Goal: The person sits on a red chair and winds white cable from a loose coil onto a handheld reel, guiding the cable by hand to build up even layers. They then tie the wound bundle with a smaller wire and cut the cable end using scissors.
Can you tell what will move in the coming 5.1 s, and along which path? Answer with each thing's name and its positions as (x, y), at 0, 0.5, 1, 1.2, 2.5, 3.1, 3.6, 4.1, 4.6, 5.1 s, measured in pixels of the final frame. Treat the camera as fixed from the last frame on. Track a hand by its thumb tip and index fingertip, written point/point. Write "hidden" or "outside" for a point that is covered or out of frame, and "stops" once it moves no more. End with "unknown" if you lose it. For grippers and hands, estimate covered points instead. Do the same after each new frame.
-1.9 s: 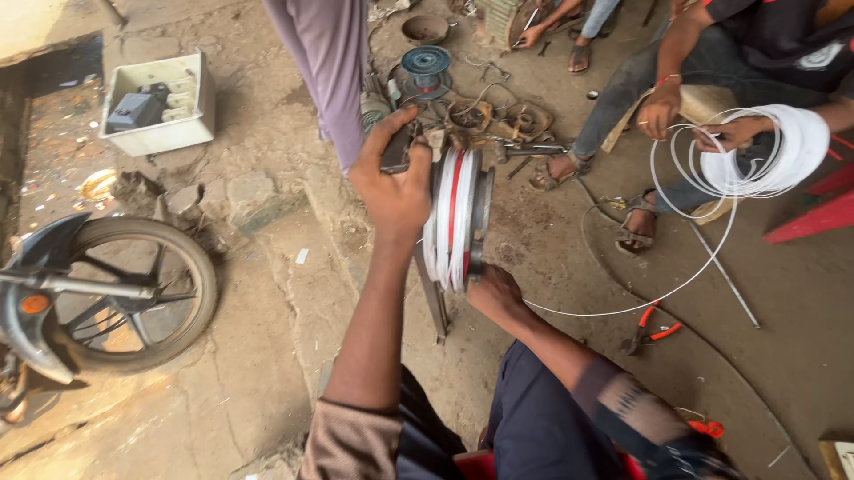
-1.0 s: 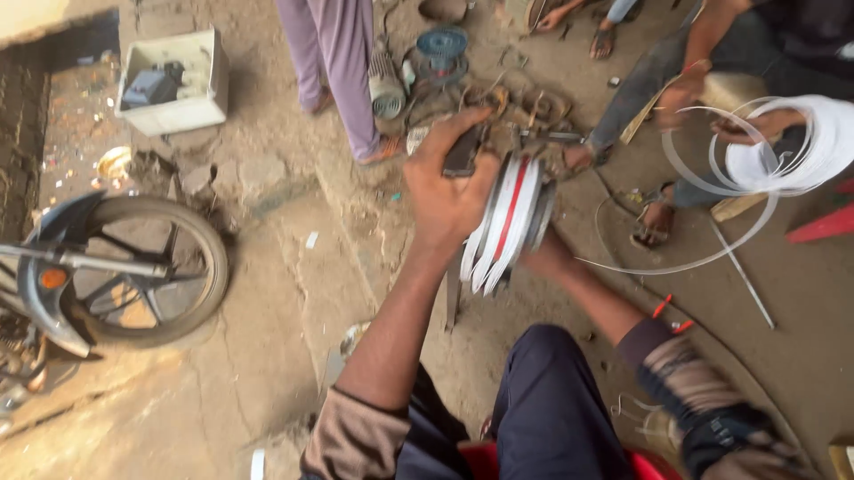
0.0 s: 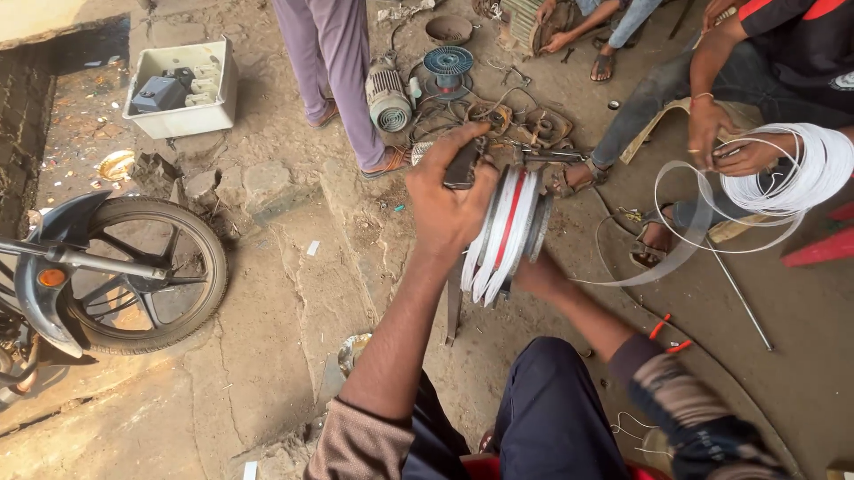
small green cloth: (512, 309) (533, 230) (498, 332) (488, 360) hidden (547, 155) (547, 157) (548, 158) (493, 312) (557, 174)
white cable: (660, 271) (694, 405) (607, 263) (631, 329) (644, 183) (637, 305) (601, 270) (702, 248) (597, 241) (699, 162)
left hand: (483, 166)/(480, 125) (475, 159)/(472, 123) (475, 165)/(471, 129) (473, 148)/(465, 117) (489, 166)/(488, 127) (483, 159)/(479, 122) (466, 157)/(463, 121) (482, 165)/(479, 128) (483, 166)/(479, 127) (490, 172)/(491, 133)
right hand: (498, 259)/(490, 240) (566, 241)/(554, 212) (506, 310)/(499, 306) (509, 380)/(511, 386) (521, 239)/(513, 233) (560, 190)/(550, 190) (492, 297)/(490, 297) (565, 186)/(551, 160) (499, 316)/(492, 315) (567, 184)/(554, 170)

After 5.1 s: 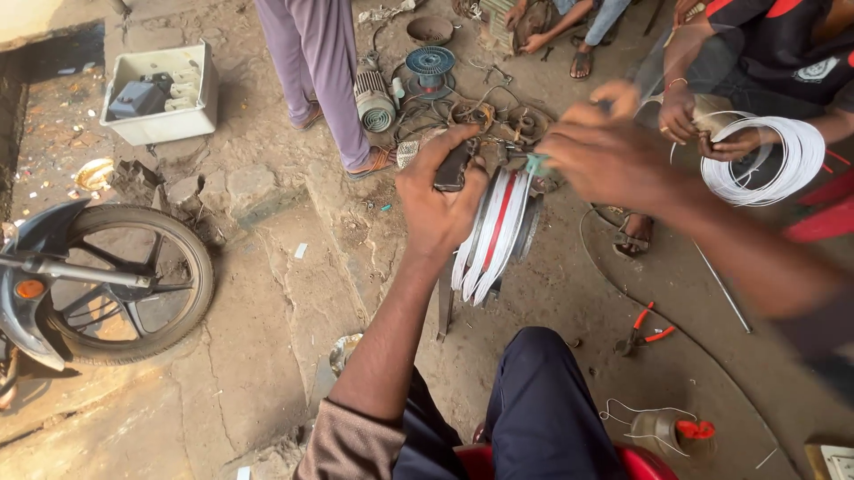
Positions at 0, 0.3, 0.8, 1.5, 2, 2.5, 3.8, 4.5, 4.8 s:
metal winding reel with red stripe: (488, 229) (485, 235) (479, 267) (468, 262) (443, 252) (431, 250) (422, 249) (414, 243) (408, 244)
small green cloth: (536, 165) (548, 180) (563, 199) (577, 217) (578, 271) (621, 295) (592, 369) (560, 382) (568, 404)
white cable: (670, 149) (607, 247) (586, 260) (634, 307) (578, 345) (598, 229) (583, 256) (586, 254) (578, 259)
left hand: (470, 165)/(470, 127) (469, 173)/(470, 135) (460, 222)/(459, 182) (498, 270)/(450, 218) (468, 251)/(432, 215) (452, 254)/(413, 213) (439, 250)/(398, 208) (429, 247)/(387, 204) (423, 246)/(381, 204)
right hand: (546, 175)/(533, 161) (485, 241)/(482, 215) (604, 186)/(614, 178) (569, 213)/(573, 213) (588, 251)/(577, 249) (639, 293)/(634, 283) (605, 375)/(610, 356) (572, 385)/(563, 372) (568, 396)/(561, 392)

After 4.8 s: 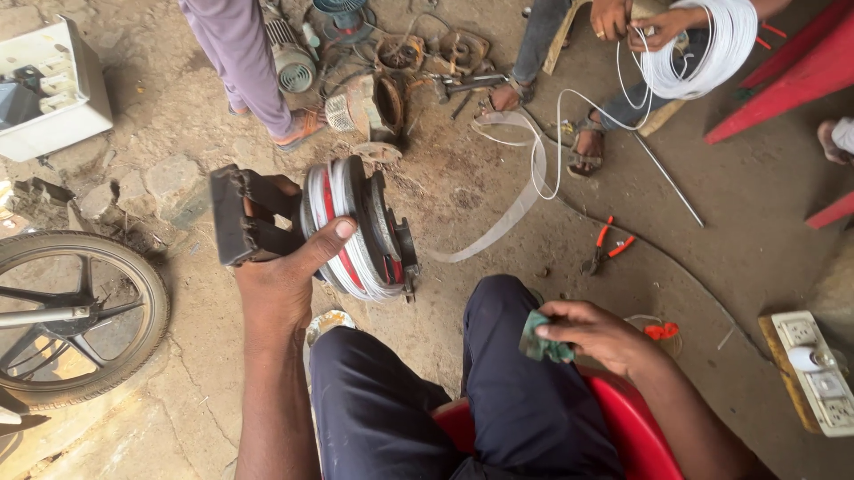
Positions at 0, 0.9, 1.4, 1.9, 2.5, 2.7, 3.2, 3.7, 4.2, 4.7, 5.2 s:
metal winding reel with red stripe: (334, 227) (328, 266) (349, 319) (346, 292) (357, 278) (359, 273) (373, 228) (404, 212) (407, 219) (400, 186) (425, 205)
small green cloth: (543, 339) (520, 355) (368, 206) (429, 230) (426, 217) (428, 233) (429, 321) (485, 237) (461, 290) (446, 322) (459, 311)
white cable: (531, 193) (508, 184) (572, 168) (607, 187) (597, 203) (545, 182) (538, 227) (608, 150) (602, 212) (561, 227) (581, 72)
left hand: (350, 226)/(291, 188) (348, 279)/(289, 237) (370, 349)/(315, 283) (365, 315)/(312, 260) (377, 298)/(324, 245) (381, 291)/(330, 237) (394, 214)/(340, 176) (433, 197)/(376, 159) (430, 203)/(379, 172) (366, 138)/(355, 126) (401, 168)/(396, 149)
right hand: (542, 332)/(535, 329) (522, 351)/(519, 337) (378, 200)/(383, 187) (446, 236)/(435, 224) (435, 220)/(426, 201) (426, 228)/(417, 206) (424, 309)/(432, 308) (496, 220)/(506, 218) (447, 219)/(429, 202) (447, 309)/(455, 308) (468, 159)/(447, 144)

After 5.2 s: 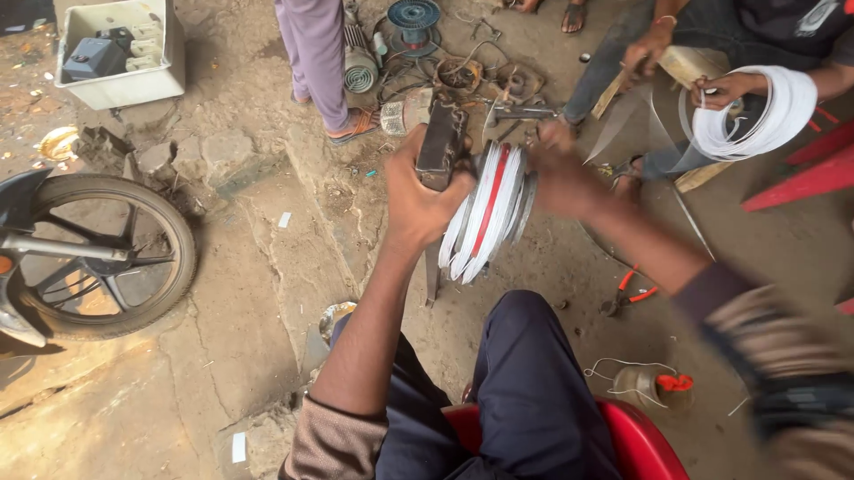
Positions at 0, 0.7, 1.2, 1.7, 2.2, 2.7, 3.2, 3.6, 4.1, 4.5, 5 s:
metal winding reel with red stripe: (478, 205) (469, 186) (463, 194) (465, 206) (452, 194) (460, 209) (452, 206) (455, 201) (475, 205) (477, 192) (469, 205)
small green cloth: (485, 314) (526, 289) (469, 290) (464, 316) (457, 351) (488, 258) (530, 132) (468, 290) (467, 316) (466, 343) (436, 331)
white cable: (640, 113) (642, 122) (598, 117) (744, 217) (598, 189) (649, 234) (688, 234) (643, 271) (758, 113) (612, 240) (583, 227)
left hand: (463, 167)/(461, 149) (456, 140)/(450, 120) (443, 154)/(445, 134) (447, 167)/(445, 149) (434, 155)/(432, 140) (441, 175)/(440, 152) (430, 169)/(434, 148) (434, 165)/(432, 151) (457, 166)/(452, 153) (460, 150)/(447, 138) (451, 167)/(447, 146)
right hand: (517, 175)/(500, 158) (537, 275)/(538, 267) (475, 278)/(471, 276) (522, 160)/(517, 145) (458, 333)/(468, 338) (493, 246)/(473, 231) (545, 168)/(541, 154) (483, 294)/(471, 289) (538, 191)/(516, 173) (479, 338)/(483, 337) (420, 337)/(436, 330)

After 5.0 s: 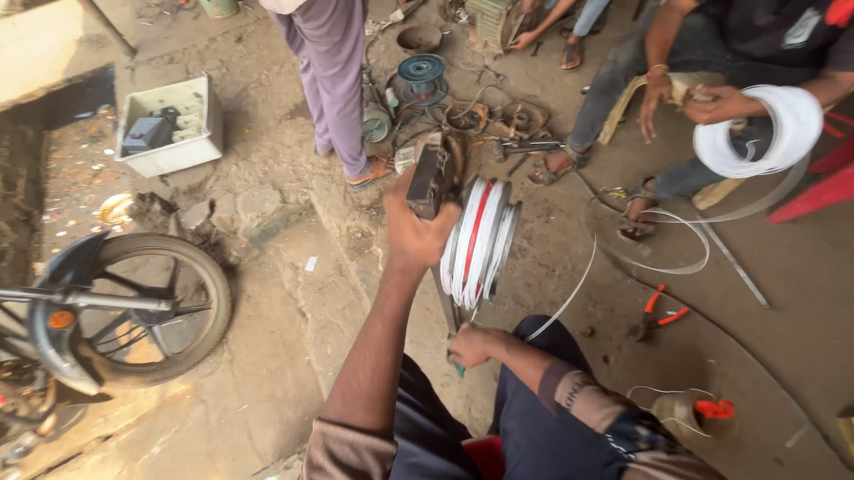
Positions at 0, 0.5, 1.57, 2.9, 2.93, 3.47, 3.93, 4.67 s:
metal winding reel with red stripe: (470, 235) (464, 215) (486, 228) (473, 221) stops
small green cloth: (456, 363) (482, 435) (567, 158) (465, 377) (464, 386) (493, 303) (533, 157) (521, 244)
white cable: (594, 251) (615, 285) (730, 127) (615, 247) (626, 258) (665, 224) (715, 189) (670, 228)
left hand: (450, 202)/(446, 183) (449, 176)/(443, 165) (474, 187)/(466, 176) (457, 181)/(452, 174) stops
right hand: (441, 369)/(456, 362) (505, 432)/(517, 430) (579, 191)/(565, 177) (478, 370)/(481, 367) (477, 382)/(485, 384) (501, 297)/(492, 290) (547, 167)/(547, 163) (539, 250)/(531, 240)

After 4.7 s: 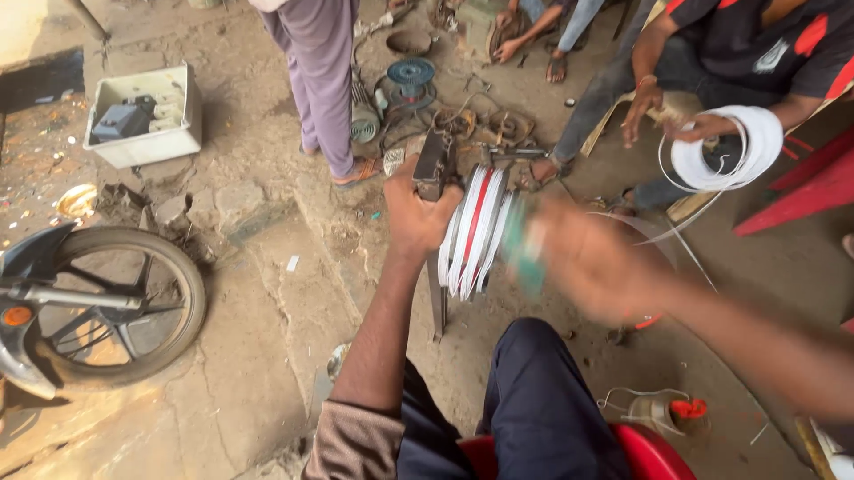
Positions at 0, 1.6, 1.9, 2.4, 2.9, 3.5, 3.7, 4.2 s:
small green cloth: (522, 245) (552, 232) (528, 271) (494, 328) (486, 317) (475, 328) (471, 332) hidden
white cable: (667, 233) (661, 139) (608, 170) (677, 252) (578, 235) (597, 173) (584, 256) (600, 159)
left hand: (454, 186)/(447, 176) (467, 183)/(458, 173) (472, 190)/(463, 171) (463, 180)/(452, 170) (470, 195)/(457, 184) (471, 189)/(460, 176) (456, 178)/(445, 169) (463, 186)/(457, 173)
right hand: (540, 252)/(532, 242) (557, 218)/(543, 199) (514, 243)/(498, 220) (508, 315)/(516, 312) (488, 312)/(486, 311) (515, 252)/(498, 238) (475, 328)/(474, 332) (536, 232)/(521, 219)

